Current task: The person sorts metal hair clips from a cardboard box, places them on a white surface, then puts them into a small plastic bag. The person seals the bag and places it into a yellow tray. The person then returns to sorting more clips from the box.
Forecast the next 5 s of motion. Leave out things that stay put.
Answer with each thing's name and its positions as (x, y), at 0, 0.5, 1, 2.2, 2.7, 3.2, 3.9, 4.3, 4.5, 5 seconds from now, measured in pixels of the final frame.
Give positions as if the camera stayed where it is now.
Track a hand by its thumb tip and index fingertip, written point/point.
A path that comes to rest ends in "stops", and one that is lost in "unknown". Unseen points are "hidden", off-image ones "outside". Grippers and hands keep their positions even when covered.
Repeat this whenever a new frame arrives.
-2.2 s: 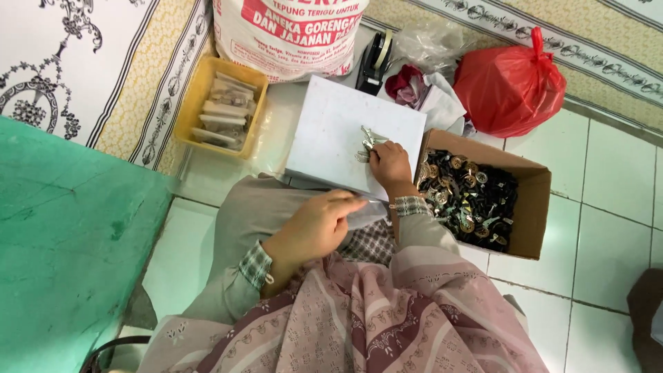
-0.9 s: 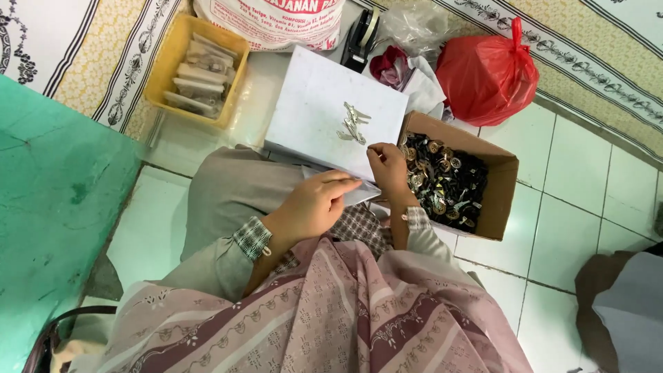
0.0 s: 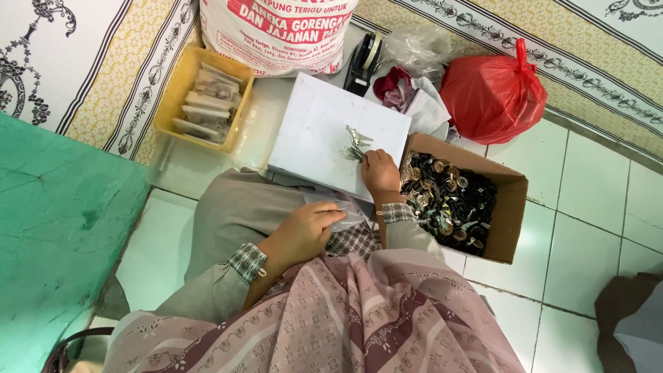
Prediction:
small clear plastic bag: (342, 209) (343, 216) (341, 203) (352, 207) (345, 215) (339, 215) (334, 211) (353, 220) (345, 220) (343, 222)
silver metal hair clip: (357, 153) (363, 159) (345, 198) hidden hidden hidden hidden hidden hidden hidden
silver metal hair clip: hidden hidden (361, 164) (361, 164) (357, 151) (359, 149) hidden hidden hidden hidden
silver metal hair clip: hidden hidden hidden hidden hidden hidden (372, 164) (372, 164) (372, 164) (359, 151)
left hand: (329, 221)/(343, 217) (325, 225)/(345, 216) (322, 201)/(336, 189) (328, 207)/(354, 195) (318, 219)/(341, 211) (314, 219)/(333, 209) (324, 217)/(341, 202) (330, 226)/(356, 216) (322, 225)/(341, 215) (321, 220)/(339, 210)
right hand: (366, 158)/(367, 156) (373, 160)/(371, 157) (368, 200)/(366, 198) (405, 167)/(403, 162) (359, 159)/(365, 155) (364, 161)/(364, 157) (342, 216)/(340, 217) (350, 238)/(343, 236) (367, 211)/(359, 209) (362, 163)/(370, 157)

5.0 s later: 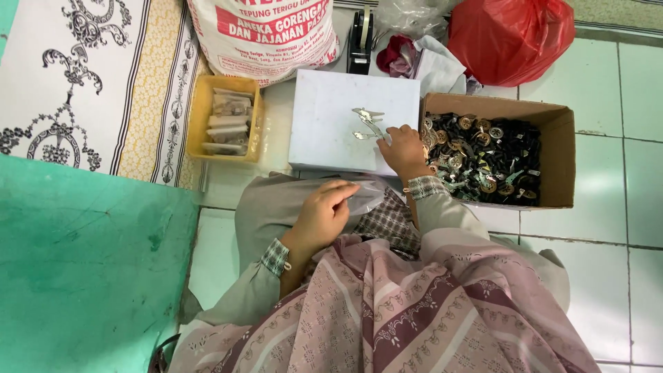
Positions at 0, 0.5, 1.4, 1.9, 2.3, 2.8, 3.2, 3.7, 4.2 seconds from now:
left hand: (344, 199)/(358, 185) (335, 200)/(349, 184) (343, 192)/(356, 175) (355, 197)/(370, 183) (356, 202)/(372, 190) (346, 202)/(362, 189) (349, 204)/(365, 189) (348, 202)/(363, 189) (347, 198)/(361, 182)
right hand: (382, 139)/(389, 132) (385, 138)/(386, 136) (366, 186)/(362, 185) (403, 152)/(400, 149) (391, 131)/(393, 124) (390, 125)/(387, 120) (385, 134)/(386, 135) (376, 128)/(381, 125) (379, 132)/(379, 130)

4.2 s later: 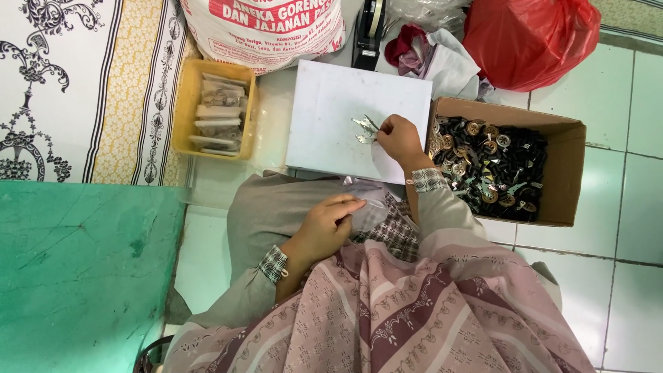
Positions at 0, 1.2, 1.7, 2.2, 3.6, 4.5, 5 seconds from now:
small clear plastic bag: (368, 201) (370, 211) (354, 209) (353, 213) (375, 223) (366, 207) (367, 206)
left hand: (347, 214)/(364, 200) (350, 221)/(366, 205) (337, 226)/(350, 210) (338, 230)/(352, 216) (353, 223)/(370, 208) (346, 216)/(360, 201) (349, 205)/(363, 190)
right hand: (382, 134)/(382, 132) (364, 135)/(370, 124) (367, 130)/(371, 122) (368, 130)/(369, 126) (415, 181)/(416, 179) (373, 153)/(376, 151) (393, 204)/(379, 208)

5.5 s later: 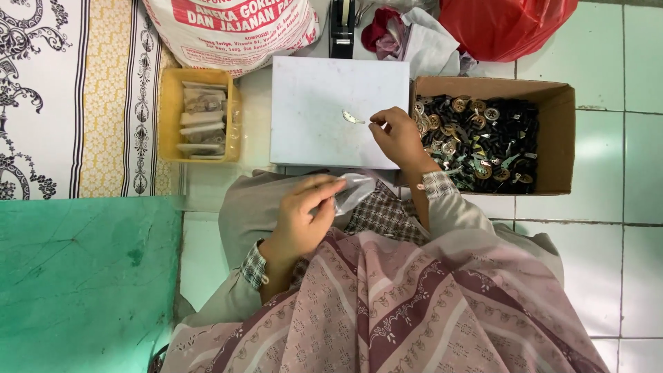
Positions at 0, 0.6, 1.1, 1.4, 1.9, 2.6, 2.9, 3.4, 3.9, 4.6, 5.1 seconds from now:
small clear plastic bag: (353, 192) (350, 190) (349, 193) (342, 203) (353, 196) (368, 209) (382, 209) (367, 175) (364, 75) (354, 117) (357, 118)
silver metal hair clip: (353, 118) (349, 120) (354, 151) hidden hidden hidden hidden hidden hidden hidden hidden
left hand: (331, 199)/(347, 182) (334, 204)/(347, 190) (331, 202)/(344, 186) (334, 203)/(347, 186) (334, 205)/(350, 202) (348, 204)/(345, 207) (358, 215)/(357, 224) (341, 156)/(345, 139) (340, 64)/(341, 62) (350, 169)/(348, 161) (352, 112)/(357, 98)
right hand: (374, 124)/(373, 120) (355, 124)/(357, 122) (365, 155)/(359, 154) (355, 198)/(349, 197) (372, 207)/(369, 205) (390, 206)/(388, 208) (386, 210)/(386, 182) (392, 153)/(394, 150) (393, 70)/(391, 67) (369, 175)/(366, 167) (363, 113)/(362, 99)

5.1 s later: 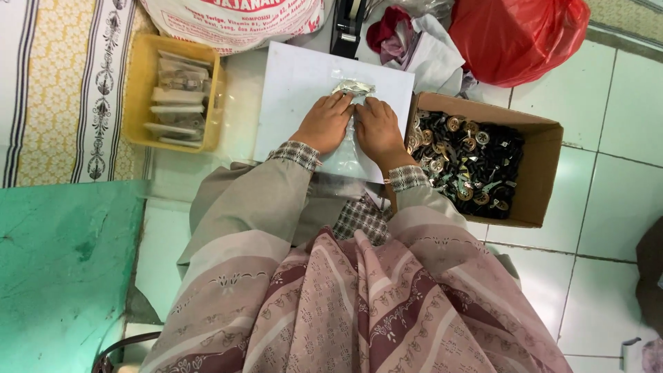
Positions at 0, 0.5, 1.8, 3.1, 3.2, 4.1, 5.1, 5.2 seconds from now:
left hand: (347, 120)/(354, 105) (327, 158)/(335, 150) (333, 158)/(332, 157) (330, 155)/(333, 150) (330, 153)/(331, 149) (330, 151)/(331, 151) (331, 146)/(330, 149) (330, 144)/(332, 146)
right hand: (358, 122)/(358, 106) (362, 162)/(352, 155) (360, 160)/(364, 164) (362, 160)/(364, 149) (361, 157)/(364, 150) (360, 157)/(357, 148) (357, 154)/(355, 143) (359, 151)/(357, 143)

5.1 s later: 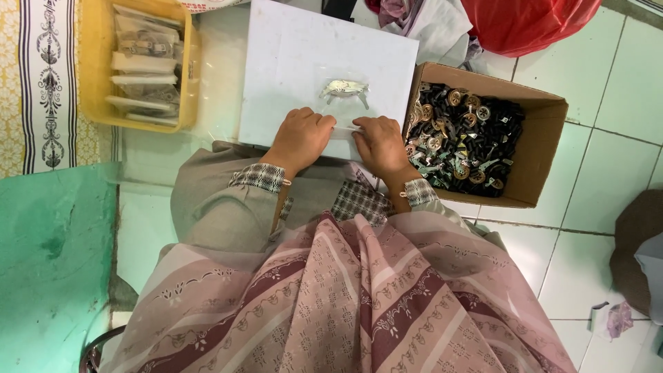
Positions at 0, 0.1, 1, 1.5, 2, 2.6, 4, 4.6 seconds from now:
small clear plastic bag: (344, 102) (344, 101) (339, 113) (339, 121) stops
left hand: (327, 126)/(326, 128) (326, 123)/(328, 125) (326, 135)/(326, 136) (326, 133)/(325, 135) (331, 142)/(326, 141) (324, 132)/(325, 129) (335, 149)/(339, 136) (333, 153)/(343, 134)
right hand: (355, 135)/(354, 122) (358, 130)/(356, 122) (353, 136)/(350, 136) (351, 133)/(352, 127) (350, 141)/(349, 134) (349, 129)/(349, 125) (356, 130)/(360, 126) (369, 5)/(367, 5)

